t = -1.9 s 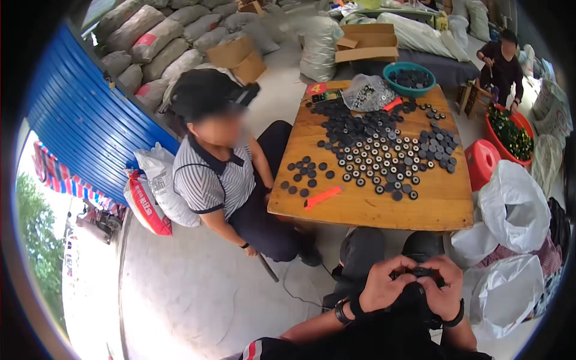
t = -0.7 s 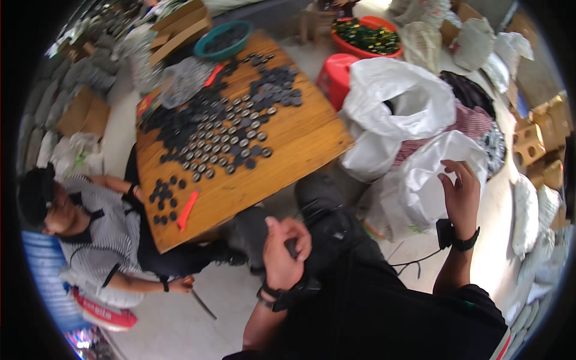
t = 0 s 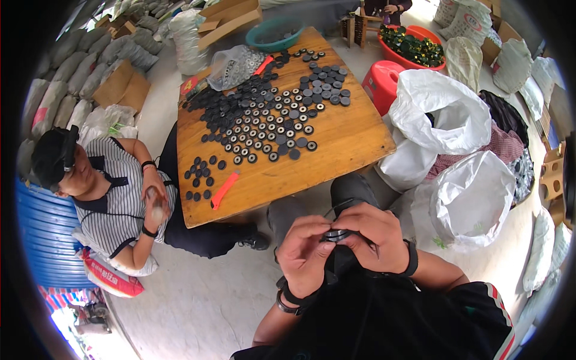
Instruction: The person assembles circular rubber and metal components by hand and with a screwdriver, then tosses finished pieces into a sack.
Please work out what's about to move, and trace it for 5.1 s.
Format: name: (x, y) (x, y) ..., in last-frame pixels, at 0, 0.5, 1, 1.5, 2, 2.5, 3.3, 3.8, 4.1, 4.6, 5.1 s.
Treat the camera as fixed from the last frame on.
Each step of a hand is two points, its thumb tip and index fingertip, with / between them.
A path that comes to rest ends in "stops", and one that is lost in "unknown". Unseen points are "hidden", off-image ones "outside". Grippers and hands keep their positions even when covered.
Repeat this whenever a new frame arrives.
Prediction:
green-handled screwdriver: (407, 227) (373, 233) (382, 226) (406, 220) (424, 215) (439, 210) (308, 119) stops
black rubber wheel: (336, 236) (334, 233) (338, 237) (335, 240) (379, 231) hidden hidden hidden hidden hidden hidden
left hand: (336, 243)/(328, 226) (327, 238)/(323, 232) (338, 248)/(328, 223) (339, 253)/(328, 231) (345, 255)/(340, 229) (324, 249)/(324, 239) (322, 261)/(316, 248) (323, 262)/(306, 245) (336, 276)/(312, 270) (349, 285)/(329, 277) (327, 293)/(322, 288)
right hand: (342, 236)/(337, 224) (345, 233)/(340, 222) (345, 230)/(339, 225) (370, 231)/(350, 235) (377, 240)/(382, 216) (434, 206)/(438, 187) (353, 172)/(347, 156) (339, 229)/(336, 213) (342, 251)/(336, 229) (350, 251)/(348, 239) (331, 240)/(330, 236)

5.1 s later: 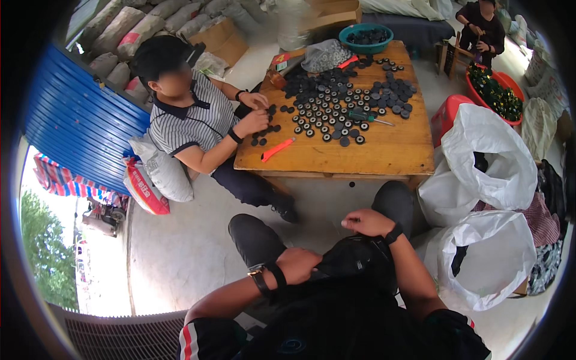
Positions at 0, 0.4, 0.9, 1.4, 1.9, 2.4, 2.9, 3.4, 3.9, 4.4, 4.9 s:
tan plastic stool: hidden (328, 262) (333, 278) (316, 278) (290, 260) hidden hidden hidden hidden hidden hidden
left hand: (315, 270)/(314, 263) (228, 244)/(227, 237) (231, 250)/(238, 245) (201, 240)/(209, 237) (194, 224)/(201, 220) (210, 217)/(216, 210) (233, 116)/(240, 118) (230, 111)/(236, 112) (237, 114)/(243, 117) (238, 112)/(243, 115) (252, 134)/(260, 139)
right hand: (343, 227)/(346, 225) (332, 238)/(334, 236) (338, 279)/(350, 282) (304, 273)/(313, 279) (278, 248)/(284, 257) (298, 221)/(304, 223) (300, 236)/(305, 239) (292, 228)/(295, 228) (278, 224)/(279, 222) (245, 226)/(246, 219) (249, 229)/(251, 226)

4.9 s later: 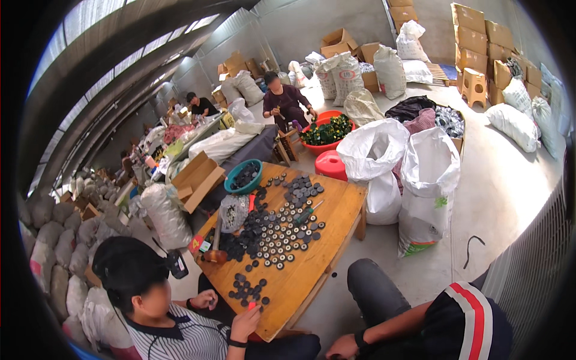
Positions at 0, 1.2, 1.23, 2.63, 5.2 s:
left hand: (244, 308)/(255, 304) outside outside (349, 352)/(344, 351) (220, 282)/(221, 280)
right hand: outside/(333, 359) (327, 227)/(323, 226) (327, 227)/(323, 225) (317, 185)/(315, 181) (343, 351)/(338, 352)

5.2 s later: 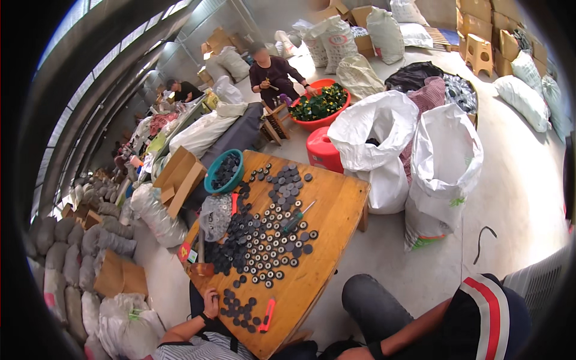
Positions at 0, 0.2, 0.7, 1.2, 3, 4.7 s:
left hand: (214, 295)/(215, 293) (223, 298)/(222, 294) outside (336, 344)/(326, 337) outside outside
right hand: outside outside (366, 357)/(362, 356) outside (345, 359)/(343, 352) outside

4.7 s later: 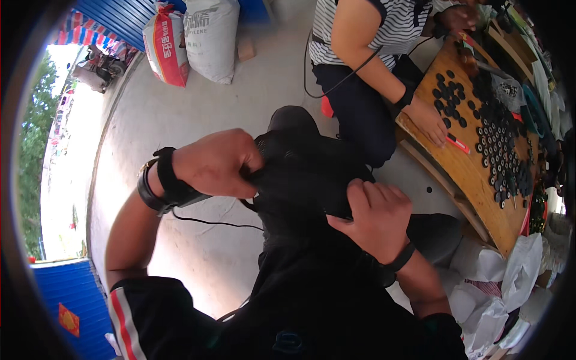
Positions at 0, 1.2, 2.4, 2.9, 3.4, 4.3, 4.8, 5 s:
black rubber wheel: hidden hidden (415, 231) (422, 239) (435, 247) (426, 219) (432, 220) (434, 222)
black rubber wheel: hidden hidden hidden hidden (426, 222) (411, 196) (416, 191) (410, 199)
left hand: (254, 188)/(245, 180) (376, 209)/(369, 208) (410, 228)/(413, 222) (417, 230)/(424, 231) (429, 238)/(441, 240) (414, 223)/(427, 210) (421, 217)/(433, 214) (419, 220)/(427, 223)
right hand: (337, 218)/(358, 191) (346, 241)/(351, 233) (411, 232)/(419, 229) (418, 243)/(429, 239) (432, 254)/(446, 254) (420, 227)/(438, 225) (423, 228)/(441, 221) (426, 229)/(443, 222)

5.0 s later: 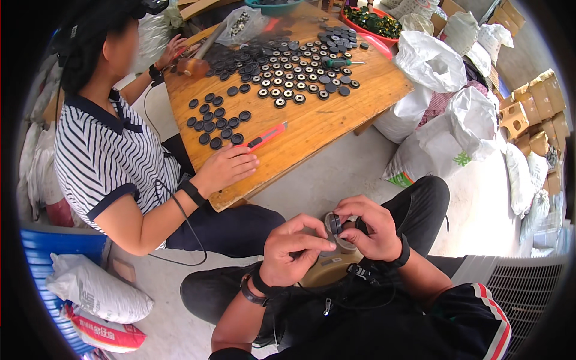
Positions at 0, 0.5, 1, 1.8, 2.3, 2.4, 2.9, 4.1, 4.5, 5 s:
black rubber wheel: (335, 224) (329, 229) (330, 235) (327, 232) (321, 228) (323, 228) (321, 228) (322, 228) (314, 214) (313, 158)
black rubber wheel: (295, 254) (294, 234) (299, 247) (294, 241) (297, 238) (298, 240) (296, 239) (288, 242) (288, 227) hidden
left hand: (324, 246)/(331, 240) (325, 233)/(320, 219) (324, 237)/(320, 234) (328, 245)/(323, 223) (327, 239)/(319, 216) (327, 239)/(322, 215) (323, 236)/(321, 214) (317, 240)/(314, 218) (313, 224)/(309, 208) (319, 164)/(311, 151)
right hand: (338, 236)/(339, 213) (334, 240)/(329, 220) (331, 233)/(330, 228) (337, 229)/(330, 217) (333, 238)/(327, 216) (332, 237)/(327, 215) (332, 230)/(325, 216) (337, 225)/(329, 213) (326, 188)/(321, 180) (354, 70)/(348, 62)

